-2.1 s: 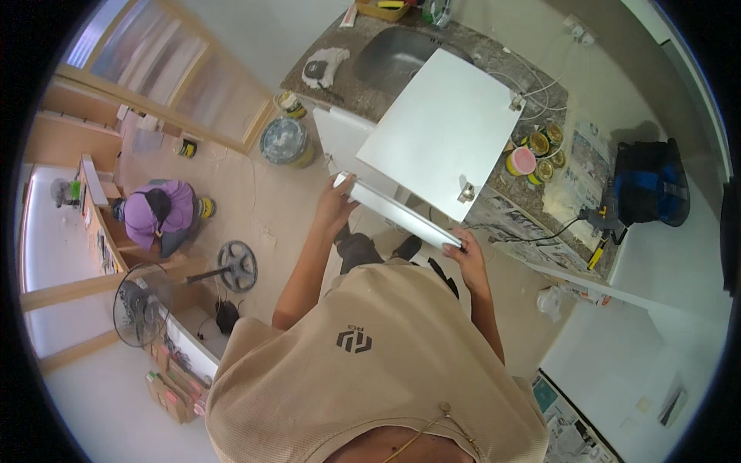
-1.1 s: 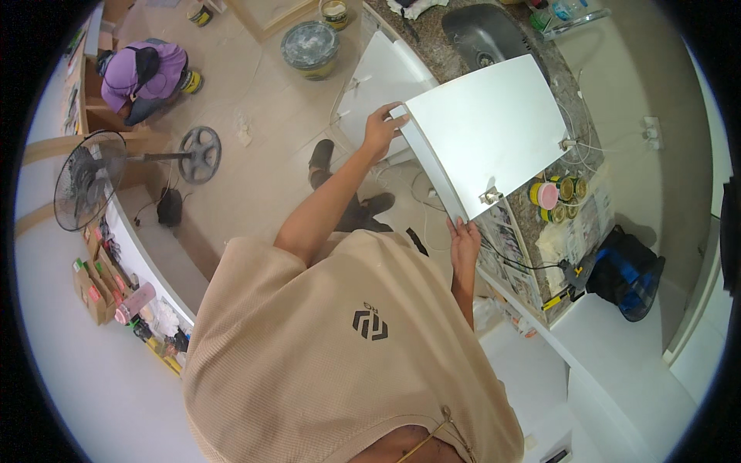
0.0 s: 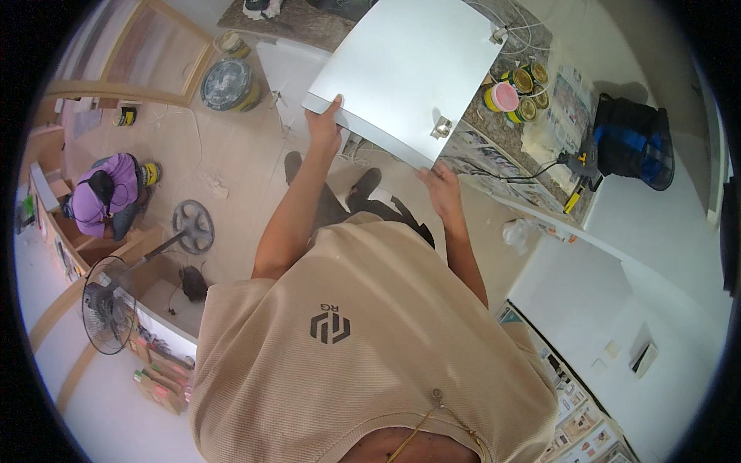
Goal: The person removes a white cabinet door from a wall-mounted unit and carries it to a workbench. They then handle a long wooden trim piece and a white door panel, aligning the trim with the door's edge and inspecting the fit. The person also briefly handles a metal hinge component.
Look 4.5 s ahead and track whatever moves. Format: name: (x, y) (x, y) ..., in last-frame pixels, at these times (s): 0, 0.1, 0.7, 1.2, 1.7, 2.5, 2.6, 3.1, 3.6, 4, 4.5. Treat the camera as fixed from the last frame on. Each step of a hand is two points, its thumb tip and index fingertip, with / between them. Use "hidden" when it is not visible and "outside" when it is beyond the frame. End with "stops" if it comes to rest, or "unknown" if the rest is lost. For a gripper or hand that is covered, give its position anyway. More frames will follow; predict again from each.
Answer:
white cabinet door with hinges: (411, 72) (411, 72) (411, 72) (411, 72) (411, 72) (411, 72) (411, 72) (411, 72) (414, 61) (401, 73) (390, 57)
aluminium handle trim strip: (373, 135) (373, 136) (373, 136) (372, 131) (370, 133) (368, 132) (366, 132) (365, 132) (364, 132) (357, 137) (334, 151)
left hand: (340, 98)/(326, 91) (342, 99)/(328, 90) (345, 100)/(333, 93) (359, 104)/(336, 102) (344, 96)/(310, 91) (341, 95)/(312, 92) (340, 94)/(311, 94) (377, 112)/(360, 106) (378, 115)/(365, 111) (366, 107)/(354, 110) (340, 119)/(322, 123)
right hand: (424, 170)/(423, 157) (425, 169)/(423, 157) (427, 167)/(423, 161) (431, 158)/(431, 150) (428, 159)/(428, 151) (426, 161)/(426, 151) (425, 158)/(426, 149) (423, 157)/(421, 149) (496, 83)/(494, 75) (449, 9)/(465, 9) outside

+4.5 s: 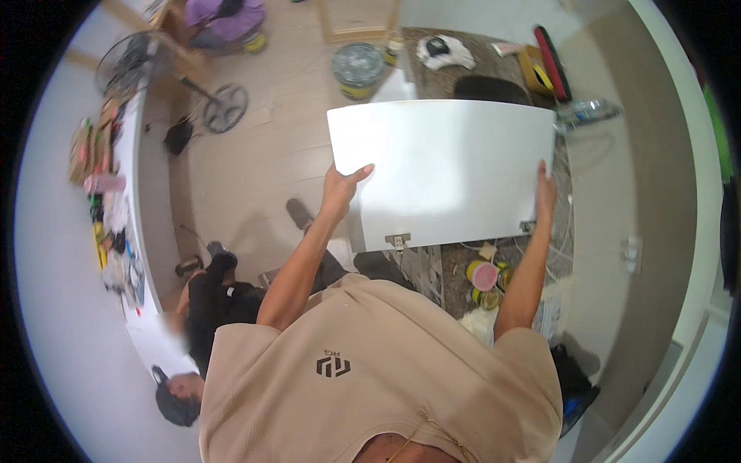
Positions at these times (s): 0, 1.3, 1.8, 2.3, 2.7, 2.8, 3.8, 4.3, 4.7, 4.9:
white cabinet door with hinges: (449, 171) (247, 113) (190, 79) outside outside outside outside outside outside outside
aluminium handle trim strip: (345, 179) (137, 151) (110, 129) (147, 43) outside outside outside outside outside outside
left hand: (372, 167)/(362, 156) (148, 149)/(133, 148) (114, 108)/(125, 109) (173, 39)/(170, 36) outside outside outside outside outside outside
right hand: (541, 162)/(544, 174) (441, 99)/(432, 94) (372, 45)/(363, 51) (363, 17)/(373, 18) (335, 10)/(360, 14) (327, 0)/(352, 5) (378, 50)/(387, 61) (367, 57)/(378, 64) (328, 8)/(331, 13) outside

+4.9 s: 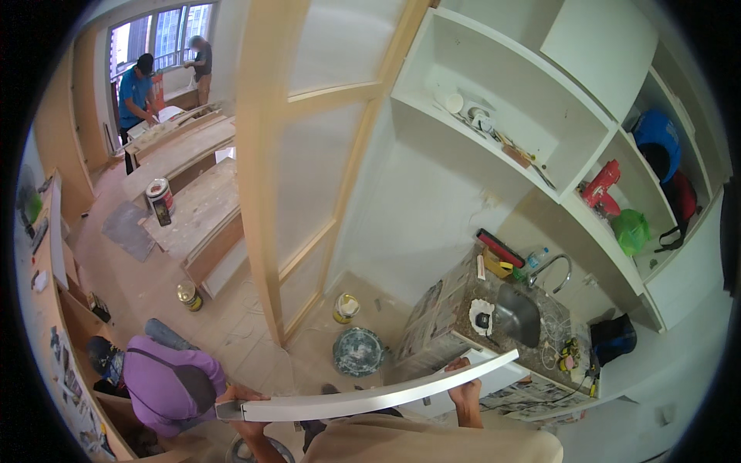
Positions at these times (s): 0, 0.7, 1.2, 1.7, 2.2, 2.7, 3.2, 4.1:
white cabinet door with hinges: (382, 397) (334, 370) (306, 343) (234, 295) (133, 259) (127, 217) (172, 176) (272, 133)
aluminium handle trim strip: (232, 410) (219, 387) (175, 344) (133, 271) (72, 227) (44, 237) (73, 235) (198, 116)
left hand: (261, 401)/(253, 401) (221, 369)/(222, 368) (195, 333)/(193, 335) (144, 281)/(162, 286) (87, 236)/(96, 239) (57, 245)/(66, 244) (85, 233)/(83, 238) (205, 125)/(210, 134)
right hand: (467, 368)/(462, 368) (428, 334)/(421, 337) (412, 314)/(404, 314) (384, 305)/(380, 303) (210, 262)/(216, 257) (170, 171)/(175, 173) (224, 136)/(223, 144) (331, 139)/(335, 141)

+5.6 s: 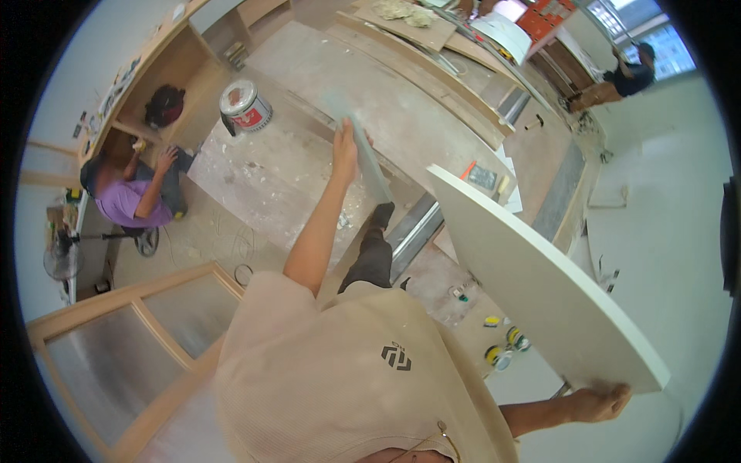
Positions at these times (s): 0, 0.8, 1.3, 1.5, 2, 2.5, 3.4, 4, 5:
white cabinet door with hinges: (538, 289) (553, 175) (501, 126) (472, 100) (446, 87) (437, 91) stops
aluminium handle trim strip: (364, 153) (348, 100) stops
left hand: (347, 120)/(360, 127) (349, 90)/(328, 88) (383, 93)/(391, 94) (372, 47)/(375, 42) (357, 25)/(371, 24) (352, 20)/(357, 19) (359, 19)/(354, 18) (355, 18)/(346, 17) (351, 21)/(343, 19)
right hand: (633, 387)/(622, 378) (664, 208)/(656, 222) (614, 160)/(609, 160) (573, 151)/(570, 146) (514, 144)/(512, 141) (501, 145)/(503, 139) (516, 136)/(521, 131) stops

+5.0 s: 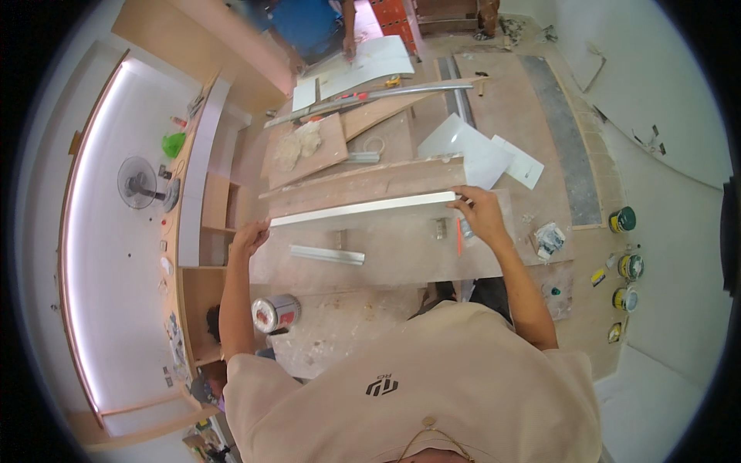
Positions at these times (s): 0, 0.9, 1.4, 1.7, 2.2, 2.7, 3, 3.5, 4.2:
left hand: (268, 218)/(262, 224) (269, 220)/(262, 225) (270, 217)/(265, 222) (271, 218)/(266, 223) (271, 215)/(266, 220) (271, 216)/(266, 223) (271, 215)/(263, 216) (275, 225)/(289, 213) (279, 210)/(290, 199)
right hand: (456, 202)/(455, 190) (453, 203)/(453, 190) (457, 201)/(457, 188) (456, 202)/(456, 189) (456, 200)/(455, 188) (458, 199)/(458, 186) (459, 197)/(460, 184) (329, 201)/(319, 190) (283, 215)/(276, 209)

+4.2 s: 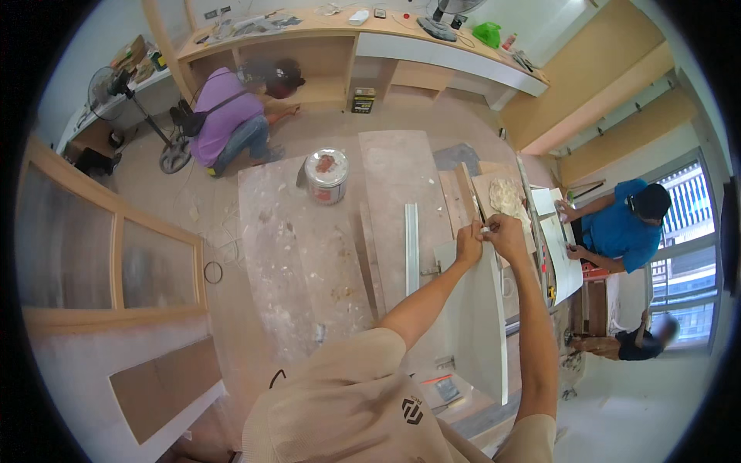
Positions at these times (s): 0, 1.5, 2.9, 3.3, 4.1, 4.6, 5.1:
white cabinet door with hinges: (477, 318) (472, 317) (456, 310) (462, 295) (466, 319) (479, 325) (481, 324)
left hand: (477, 219)/(482, 227) (472, 218)/(473, 223) (465, 211)/(471, 211) (469, 213)/(471, 217) (471, 215)/(477, 226) (475, 216)/(480, 227) (477, 218)/(483, 229)
right hand: (483, 238)/(489, 228) (472, 218)/(479, 220) (462, 214)/(469, 213) (466, 217)/(473, 214) (485, 228)/(490, 229) (480, 219)/(488, 224) (483, 226)/(492, 229)

